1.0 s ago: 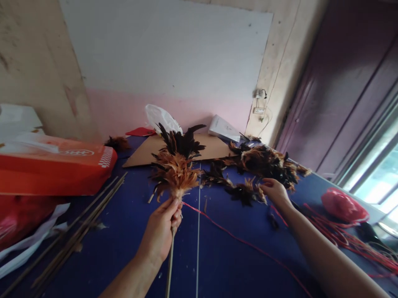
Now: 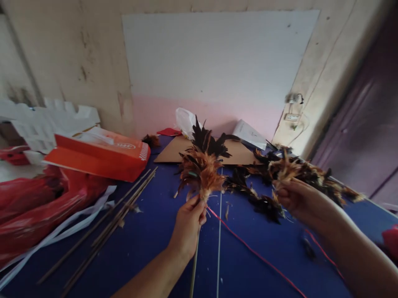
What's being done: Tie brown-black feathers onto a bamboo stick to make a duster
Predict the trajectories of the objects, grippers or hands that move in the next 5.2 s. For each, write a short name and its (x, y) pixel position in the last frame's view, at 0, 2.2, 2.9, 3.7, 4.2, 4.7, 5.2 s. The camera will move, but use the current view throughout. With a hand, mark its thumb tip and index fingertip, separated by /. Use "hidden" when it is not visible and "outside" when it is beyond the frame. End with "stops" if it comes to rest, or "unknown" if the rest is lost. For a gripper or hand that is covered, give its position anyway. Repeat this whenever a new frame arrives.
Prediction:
feather duster on bamboo stick: (202, 178) (205, 173) (206, 172) (212, 177) (211, 176) (210, 174) (215, 177)
brown-black feather bunch: (285, 170) (215, 173) (217, 171) (220, 181) (220, 180) (217, 177) (225, 182)
left hand: (209, 199)/(210, 199) (207, 208)/(213, 205) (208, 200)/(212, 207) (209, 204)/(212, 199) (205, 204)/(207, 198) (204, 203)/(207, 200) (209, 200)/(205, 202)
right hand: (274, 184)/(277, 184) (213, 194)/(216, 199) (209, 197)/(211, 201) (210, 199)/(213, 205) (212, 198)/(215, 200) (209, 195)/(210, 204) (209, 197)/(212, 204)

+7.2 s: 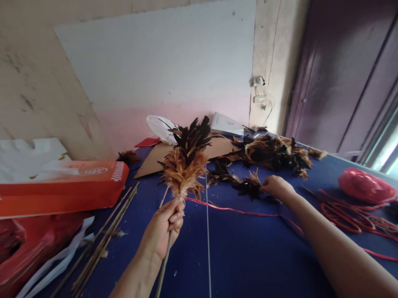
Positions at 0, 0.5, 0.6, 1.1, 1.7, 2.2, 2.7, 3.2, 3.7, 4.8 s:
feather duster on bamboo stick: (183, 175) (183, 174) (182, 175) (185, 177) (185, 177) (187, 176) (230, 195) (230, 244) (176, 197) (209, 188)
red plastic string: (236, 211) (236, 211) (236, 211) (236, 211) (236, 211) (244, 208) (201, 206) (193, 222) (207, 229) (198, 242)
small brown feather tuft: (254, 180) (230, 155) (203, 168) (193, 179) (192, 180) hidden hidden hidden hidden hidden
left hand: (180, 201)/(180, 203) (180, 200)/(182, 201) (182, 199)/(184, 201) (185, 200)/(188, 203) (186, 200)/(187, 207) (182, 200)/(184, 213) (193, 226)/(207, 215) (183, 258)/(203, 245) (131, 247)/(135, 260) (191, 212)/(196, 218)
right hand: (264, 189)/(264, 190) (233, 172)/(236, 176) (210, 183)/(216, 189) (186, 198)/(194, 203) (186, 202)/(190, 204) (189, 213)/(189, 221) (205, 205)/(209, 206) (190, 219)/(189, 216) (218, 236)/(217, 246) (221, 277)/(223, 288)

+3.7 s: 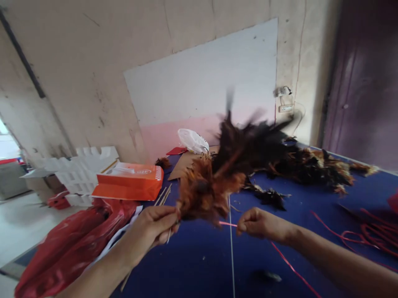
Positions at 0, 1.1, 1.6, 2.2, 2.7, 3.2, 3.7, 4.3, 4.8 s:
feather duster on bamboo stick: (208, 190) (232, 190) (257, 234) (226, 181) (235, 182) (240, 185) (222, 180) (221, 182) (211, 177)
red plastic string: (230, 225) (224, 231) (224, 208) (234, 206) (230, 227) (237, 226) (236, 212) (261, 212) (256, 211)
left hand: (182, 217)/(183, 227) (216, 208)/(220, 214) (219, 240)/(233, 232) (218, 206)/(217, 208) (232, 203)/(231, 205) (236, 206)/(235, 206) (220, 203)/(223, 202) (219, 204)/(222, 203) (210, 198)/(212, 196)
right hand: (239, 225)/(239, 236) (241, 254)/(243, 262) (221, 189)/(220, 189) (244, 209)/(237, 207) (238, 210)/(236, 217) (239, 213)/(239, 223) (243, 226)/(240, 233) (284, 219)/(292, 233) (269, 191)/(268, 185)

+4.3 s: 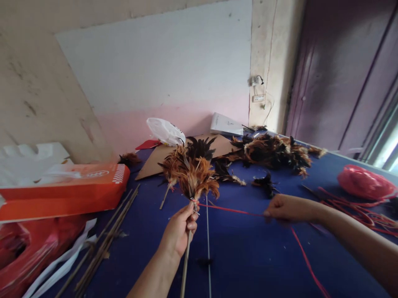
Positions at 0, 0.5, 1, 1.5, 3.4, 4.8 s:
feather duster on bamboo stick: (195, 180) (182, 175) (178, 175) (179, 175) (182, 178) (188, 175)
small dark feather tuft: (235, 179) (235, 179) (232, 160) (221, 160) hidden hidden
loose brown-black feather cluster: hidden hidden hidden hidden (228, 160) (241, 197)
left hand: (193, 205)/(196, 204) (182, 201)/(184, 198) (178, 201)/(180, 196) (180, 201)/(181, 197) (184, 200)/(185, 203) (186, 200)/(188, 200)
right hand: (261, 212)/(268, 224) (246, 181)/(244, 176) (236, 171)/(237, 175) (227, 171)/(227, 172) (234, 168)/(234, 169) (225, 171)/(222, 171)

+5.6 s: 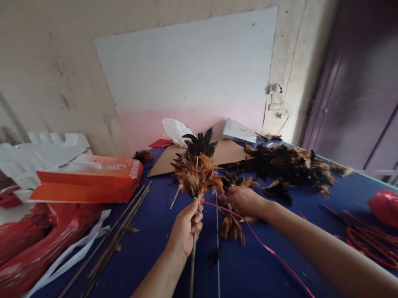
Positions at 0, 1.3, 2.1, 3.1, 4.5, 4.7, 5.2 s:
feather duster on bamboo stick: (197, 177) (209, 181) (213, 181) (215, 183) (216, 181) (212, 179) (225, 180)
red plastic string: (256, 237) (256, 237) (256, 237) (256, 237) (256, 237) (256, 237) (210, 213)
orange-brown feather bunch: (231, 223) (216, 178) (220, 178) hidden (220, 180) (217, 180) hidden
left hand: (199, 202)/(202, 203) (208, 204)/(212, 214) (210, 207)/(212, 216) (212, 210)/(213, 214) (212, 207)/(213, 213) (209, 206)/(210, 213) (211, 211)/(213, 210)
right hand: (232, 203)/(225, 206) (211, 204)/(213, 208) (211, 206)/(218, 212) unknown

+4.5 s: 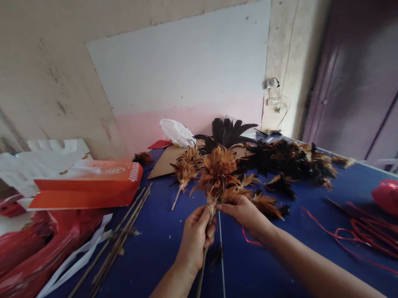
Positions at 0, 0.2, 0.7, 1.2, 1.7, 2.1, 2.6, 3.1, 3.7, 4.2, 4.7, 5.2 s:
feather duster on bamboo stick: (216, 180) (212, 178) (224, 178) (240, 185) (225, 184) (256, 215) (198, 171) (191, 172) (193, 174) (195, 175) (197, 175) (199, 177)
red plastic string: (248, 241) (248, 241) (210, 214) (289, 247) (232, 189) (239, 201) (244, 210) (246, 219) (247, 230) (235, 228) stops
loose brown-black feather cluster: (267, 206) (267, 206) (267, 206) (267, 206) (267, 206) (267, 206) (267, 206) (267, 206) (267, 206) (267, 206) (267, 204) (281, 177)
left hand: (213, 206)/(214, 212) (210, 205)/(211, 212) (212, 211)/(214, 209) (215, 220)/(222, 209) (201, 207)/(204, 220) (208, 221)/(208, 240) (192, 196)/(194, 210) (190, 196)/(193, 199) (193, 200)/(196, 199) (192, 202)/(198, 200) (194, 203)/(201, 201) (196, 205)/(201, 203)
right hand: (216, 205)/(217, 206) (216, 206)/(218, 209) (214, 214)/(218, 228) (215, 218)/(216, 227) (267, 171)/(267, 172) unknown

